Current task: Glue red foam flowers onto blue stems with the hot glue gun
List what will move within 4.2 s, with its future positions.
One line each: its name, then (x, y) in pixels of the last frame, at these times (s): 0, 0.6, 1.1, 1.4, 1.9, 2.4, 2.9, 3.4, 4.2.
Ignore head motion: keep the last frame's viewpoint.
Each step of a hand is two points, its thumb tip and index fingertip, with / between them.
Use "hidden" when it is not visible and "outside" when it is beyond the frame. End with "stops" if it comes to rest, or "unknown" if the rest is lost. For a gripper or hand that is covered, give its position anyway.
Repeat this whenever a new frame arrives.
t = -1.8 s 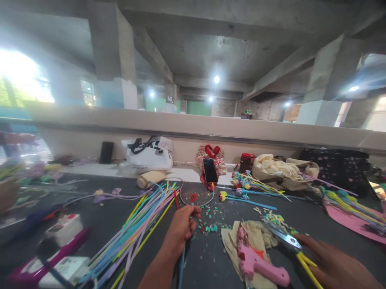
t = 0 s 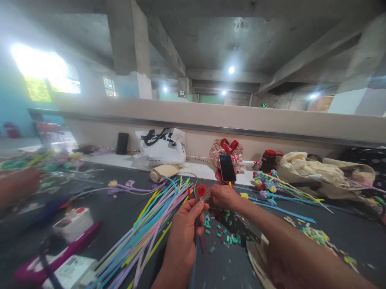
blue stem with red flower: (198, 214) (232, 241) (255, 236) (257, 243) (254, 245) (249, 242) (258, 243) (267, 244) (256, 246)
left hand: (205, 202)/(204, 202) (245, 227)/(239, 229) (265, 231)/(259, 232) (268, 234)/(261, 235) (265, 238)/(258, 239) (260, 233)/(253, 236) (270, 237)/(262, 237) (275, 238)/(264, 239) (270, 241)/(258, 240)
right hand: (213, 197)/(212, 197) (274, 233)/(273, 237) (273, 240)/(270, 231) (269, 244)/(268, 236) (266, 242)/(264, 234) (274, 251)/(271, 250) (268, 243)/(272, 250) (274, 243)/(273, 248) (282, 247)/(271, 244)

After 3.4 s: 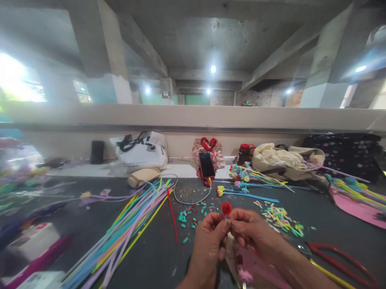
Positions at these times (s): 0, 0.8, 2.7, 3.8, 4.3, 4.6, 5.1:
blue stem with red flower: (225, 226) (217, 230) (217, 229) (218, 228) (218, 228) (210, 224) (217, 228)
small red foam piece: hidden (227, 225) hidden hidden hidden (220, 220) (227, 230)
left hand: (230, 220)/(225, 223) (228, 223)/(221, 225) (229, 224)/(222, 227) (228, 223)/(222, 226) (229, 223)/(223, 226) (221, 217)/(216, 221) (230, 226)/(225, 228)
right hand: (230, 225)/(231, 230) (238, 227)/(230, 227) unknown

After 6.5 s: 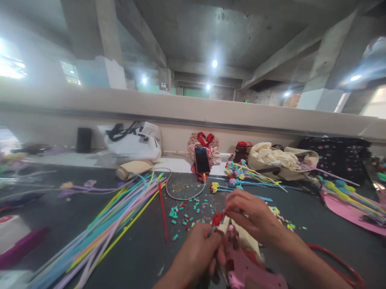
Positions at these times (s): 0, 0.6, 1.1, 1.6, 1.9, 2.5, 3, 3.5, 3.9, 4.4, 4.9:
blue stem with red flower: (212, 233) (216, 232) (217, 234) (220, 240) (220, 239) (221, 238) (219, 228) (221, 229) (221, 228) (204, 224) (211, 225)
left hand: (226, 237)/(226, 260) (223, 232)/(221, 251) (220, 238)/(222, 256) (220, 248)/(227, 265) (220, 249)/(229, 266) (221, 250)/(229, 267) (225, 228)/(231, 245) (227, 231)/(218, 263) (227, 229)/(220, 256) (209, 209)/(214, 215) (211, 211)/(221, 216)
right hand: (230, 213)/(228, 220) (233, 208)/(233, 213) (232, 225)/(231, 230) (230, 233)/(226, 239) (231, 233)/(227, 239) (229, 233)/(226, 238) (239, 206)/(231, 207) (225, 228)/(218, 212) (224, 224)/(218, 214) (228, 207)/(228, 219) (209, 236)/(211, 247)

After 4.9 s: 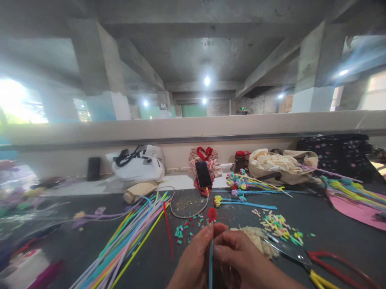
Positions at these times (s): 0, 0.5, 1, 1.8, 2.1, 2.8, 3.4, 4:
blue stem with red flower: (212, 241) (219, 244) (175, 234) (172, 238) (183, 236) (207, 243) (207, 248) (215, 254)
small red foam piece: hidden hidden hidden hidden hidden hidden (214, 231) (221, 237)
left hand: (212, 226)/(222, 230) (220, 238)/(223, 236) (176, 210)/(177, 220) (178, 213)/(176, 224) (186, 216)/(185, 225) (211, 229)/(208, 239) (214, 235)/(209, 243) (221, 238)/(219, 244)
right hand: (210, 252)/(213, 263) (213, 254)/(222, 261) (217, 228)/(220, 237) (195, 246)/(192, 251) (200, 230)/(198, 235) (209, 226)/(213, 231) (213, 232)/(216, 235) (258, 278)/(257, 273)

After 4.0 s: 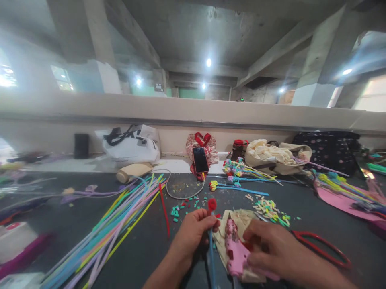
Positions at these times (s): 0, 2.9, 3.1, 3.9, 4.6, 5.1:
blue stem with red flower: (211, 231) (209, 227) (203, 224) (214, 230) (214, 239) (214, 239)
small red foam piece: (218, 217) (216, 214) (210, 207) (221, 219) hidden hidden
left hand: (218, 218)/(215, 223) (211, 217)/(211, 223) (209, 210)/(206, 219) (222, 221)/(216, 233) (222, 237)/(222, 245) (223, 234)/(224, 242)

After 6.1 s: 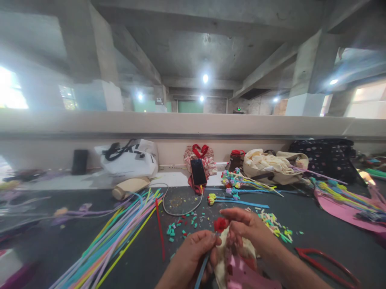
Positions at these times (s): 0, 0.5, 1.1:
left hand: (217, 233)/(220, 246) (222, 239)/(213, 235) (221, 239)/(216, 231)
right hand: (229, 224)/(222, 217) (222, 238)/(217, 226) (222, 239)/(217, 226)

